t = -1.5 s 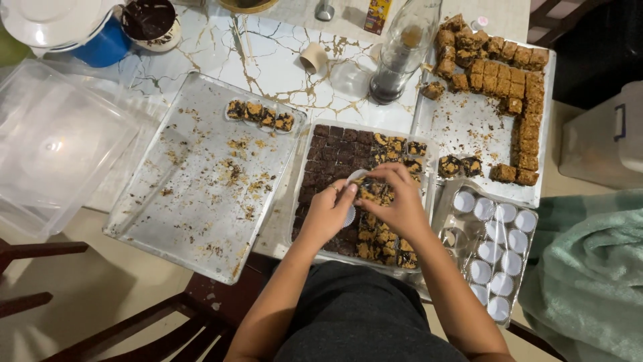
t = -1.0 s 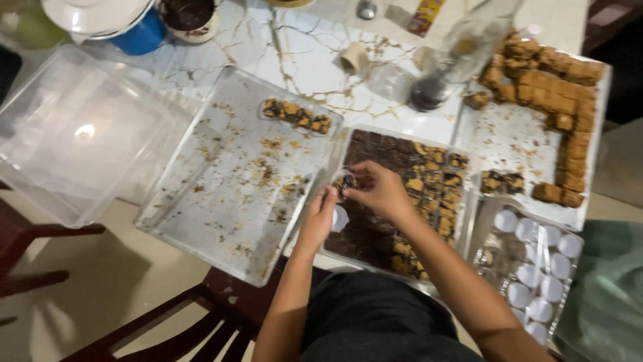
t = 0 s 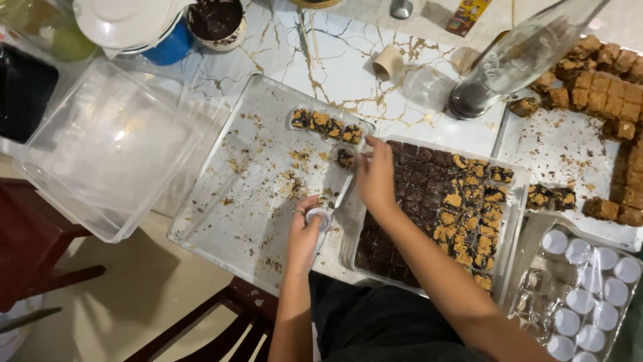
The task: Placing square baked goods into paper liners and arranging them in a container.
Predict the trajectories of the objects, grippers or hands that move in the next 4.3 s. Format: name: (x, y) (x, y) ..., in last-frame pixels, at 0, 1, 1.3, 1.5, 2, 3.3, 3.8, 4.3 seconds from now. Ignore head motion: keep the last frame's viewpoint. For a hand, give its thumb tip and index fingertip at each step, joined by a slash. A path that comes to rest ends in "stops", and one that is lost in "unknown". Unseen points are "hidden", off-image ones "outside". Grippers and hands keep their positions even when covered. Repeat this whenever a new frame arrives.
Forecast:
stack of white paper liners: (318, 218) (441, 214) (420, 202) (408, 197) (411, 193) (442, 212) (438, 225) (439, 234)
golden-topped crumble square: (622, 130) (622, 130) (622, 130) (622, 130) (625, 122) (467, 197) (471, 201) (468, 220)
white paper liner: hidden (456, 216) (440, 203) (427, 197) (428, 194) (442, 198) (451, 202) (461, 204)
left hand: (319, 214)/(317, 199) (458, 211)/(454, 209) (436, 198)/(429, 199) (423, 192)/(416, 194) (427, 188)/(418, 190) (448, 194)/(449, 186) (446, 206)/(450, 200) (449, 213)/(454, 205)
right hand: (361, 159)/(368, 138) (474, 215)/(482, 201) (502, 184)/(499, 182) (592, 138)/(611, 122) (611, 127)/outside (475, 208)/(476, 177) (468, 217)/(481, 191) (470, 242)/(480, 212)

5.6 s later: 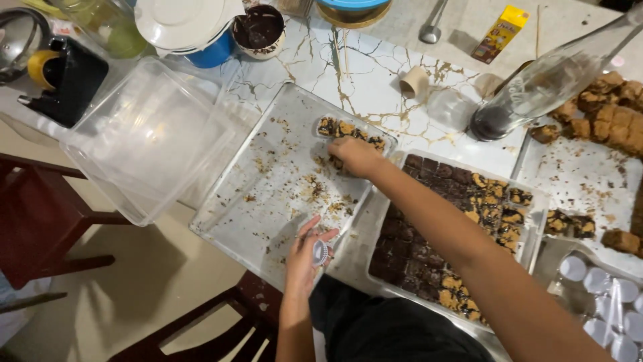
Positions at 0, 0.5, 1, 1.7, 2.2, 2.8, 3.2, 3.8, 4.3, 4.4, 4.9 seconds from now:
stack of white paper liners: (318, 251) (322, 220) (362, 249) (322, 249) (328, 244) (357, 235) (416, 224) (475, 231) (469, 217) (465, 216) (464, 214)
white paper liner: hidden hidden hidden hidden hidden hidden (436, 226) (501, 230) (491, 211) (488, 210) (484, 208)
left hand: (314, 231)/(317, 216) (337, 207)/(331, 197) (372, 245)/(368, 241) (333, 242)/(328, 234) (337, 240)/(332, 226) (368, 229)/(371, 222) (441, 219)/(436, 223) (495, 232)/(484, 228) (490, 212)/(477, 215) (486, 212)/(473, 214) (482, 209)/(472, 213)
right hand: (343, 161)/(332, 152) (357, 195)/(346, 185) (385, 253)/(376, 242) (374, 245)/(362, 241) (366, 257)/(362, 249) (401, 225)/(394, 214) (465, 228)/(460, 214) (522, 227)/(530, 213) outside outside (638, 205)/outside

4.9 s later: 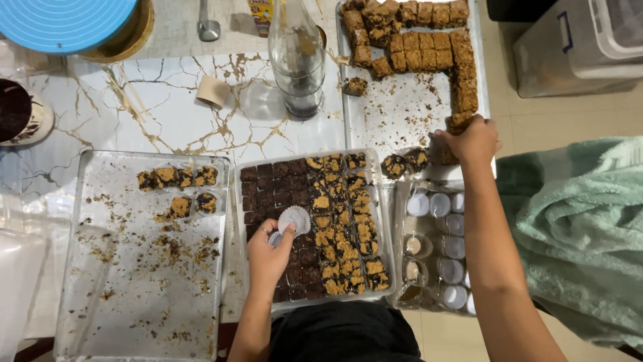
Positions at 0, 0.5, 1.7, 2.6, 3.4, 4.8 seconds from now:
stack of white paper liners: (276, 238) (264, 244) (264, 243) (273, 230) (291, 223) (293, 268)
dark chocolate crumble square: hidden hidden hidden hidden (401, 141) (329, 217)
block of golden oat squares: (420, 51) (421, 52) (417, 59) (416, 74) stops
white paper liner: (294, 221) (281, 227) (275, 225) (287, 212) (308, 211) (299, 233)
left hand: (290, 225)/(287, 230) (279, 230)/(274, 238) (274, 227)/(276, 229) (285, 216)/(284, 219) (306, 221)/(301, 213) (285, 241)/(290, 223)
right hand: (438, 133)/(473, 118) (420, 68)/(439, 33) (391, 71)/(414, 42) (423, 96)/(436, 86) (400, 156)/(402, 124) (319, 229)/(327, 224)

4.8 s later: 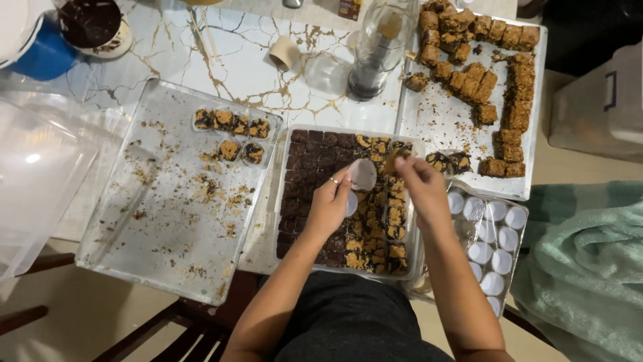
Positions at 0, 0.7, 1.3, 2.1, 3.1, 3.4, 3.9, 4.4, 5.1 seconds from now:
stack of white paper liners: (348, 204) (345, 210) (338, 211) (327, 203) (327, 201) (348, 191) (348, 207) (340, 216) (287, 220)
dark chocolate crumble square: (398, 162) (366, 181) (357, 187) (446, 129) (434, 135) stops
chocolate and oat square: (456, 81) (456, 81) (456, 81) (456, 81) (474, 79) (395, 150) (369, 177) (364, 191) (310, 190)
white paper liner: (362, 174) (359, 172) (353, 177) (334, 181) (334, 187) (358, 173) (360, 176) (356, 184) (305, 189)
left hand: (349, 177)/(354, 165) (346, 179)/(359, 168) (337, 181)/(353, 176) (323, 176)/(332, 170) (324, 175)/(330, 172) (345, 165)/(352, 161) (344, 179)/(357, 177) (339, 188)/(352, 190) (278, 195)/(290, 193)
right hand: (390, 167)/(392, 170) (355, 193)/(378, 175) (367, 187)/(373, 178) (442, 126)/(459, 131) (466, 88)/(486, 66) (393, 158)/(404, 135) (370, 194)/(370, 162) (359, 208)/(360, 185) (290, 210)/(251, 172)

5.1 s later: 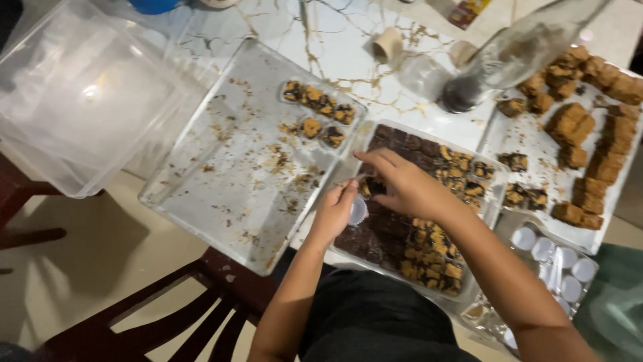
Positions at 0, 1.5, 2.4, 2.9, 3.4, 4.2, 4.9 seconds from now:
stack of white paper liners: (356, 210) (311, 186) (445, 177) (410, 170) (427, 170) (399, 212) (263, 206)
chocolate and oat square: (373, 186) (283, 121) stops
golden brown baked square: (541, 103) (541, 103) (541, 103) (544, 105) (505, 147) (421, 205) (309, 175)
white paper liner: (366, 184) (282, 122) stops
white paper liner: hidden hidden (437, 189) (400, 184) (425, 184) (410, 194) (305, 176)
left hand: (354, 183)/(363, 184) (315, 178)/(322, 174) (465, 175)/(460, 175) (424, 169)/(419, 170) (445, 168)/(438, 164) (413, 191)/(419, 194) (259, 193)/(256, 181)
right hand: (379, 202)/(354, 154) (444, 158)/(452, 140) (480, 183)/(499, 163) (544, 100)/(563, 114) (525, 150)/(520, 155) (449, 220)/(450, 193) (307, 191)/(304, 160)

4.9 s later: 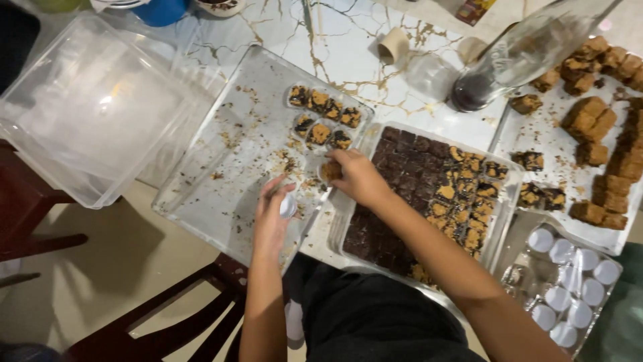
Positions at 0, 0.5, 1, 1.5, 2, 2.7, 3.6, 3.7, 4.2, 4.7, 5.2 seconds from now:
stack of white paper liners: (286, 204) (315, 193) (426, 180) (477, 176) (492, 182) (453, 177) (437, 168) (434, 166) (439, 168) (442, 169) (444, 172)
golden brown baked square: (331, 171) (318, 153) stops
golden oat square: (592, 154) (592, 154) (592, 154) (592, 154) (592, 154) (600, 140) (609, 135) (610, 134) (616, 131) stops
brown oat square: (596, 133) (596, 133) (596, 133) (596, 133) (596, 133) (596, 133) (608, 119) (610, 118) (563, 147) (577, 148) (577, 148)
white paper liner: (327, 172) (317, 155) stops
white paper liner: hidden hidden hidden hidden (498, 183) (478, 183) (461, 172) (458, 171) (463, 172) (466, 173) (468, 175)
left hand: (281, 192)/(279, 179) (320, 188)/(321, 177) (426, 183)/(433, 175) (499, 177)/(499, 178) (499, 160)/(500, 168) (470, 180)/(462, 183) (457, 168)/(445, 172) (453, 167)/(443, 170) (458, 168)/(447, 172) (462, 169)/(452, 173) (463, 171)/(452, 173)
right hand: (330, 188)/(326, 157) (340, 187)/(347, 153) (441, 192)/(454, 176) (495, 187)/(509, 172) (503, 188)/(520, 172) (606, 134)/(630, 134) (613, 116)/(614, 135) (624, 112)/(622, 130) (575, 138)/(577, 157) (572, 148)/(591, 132) (560, 167)/(591, 140)

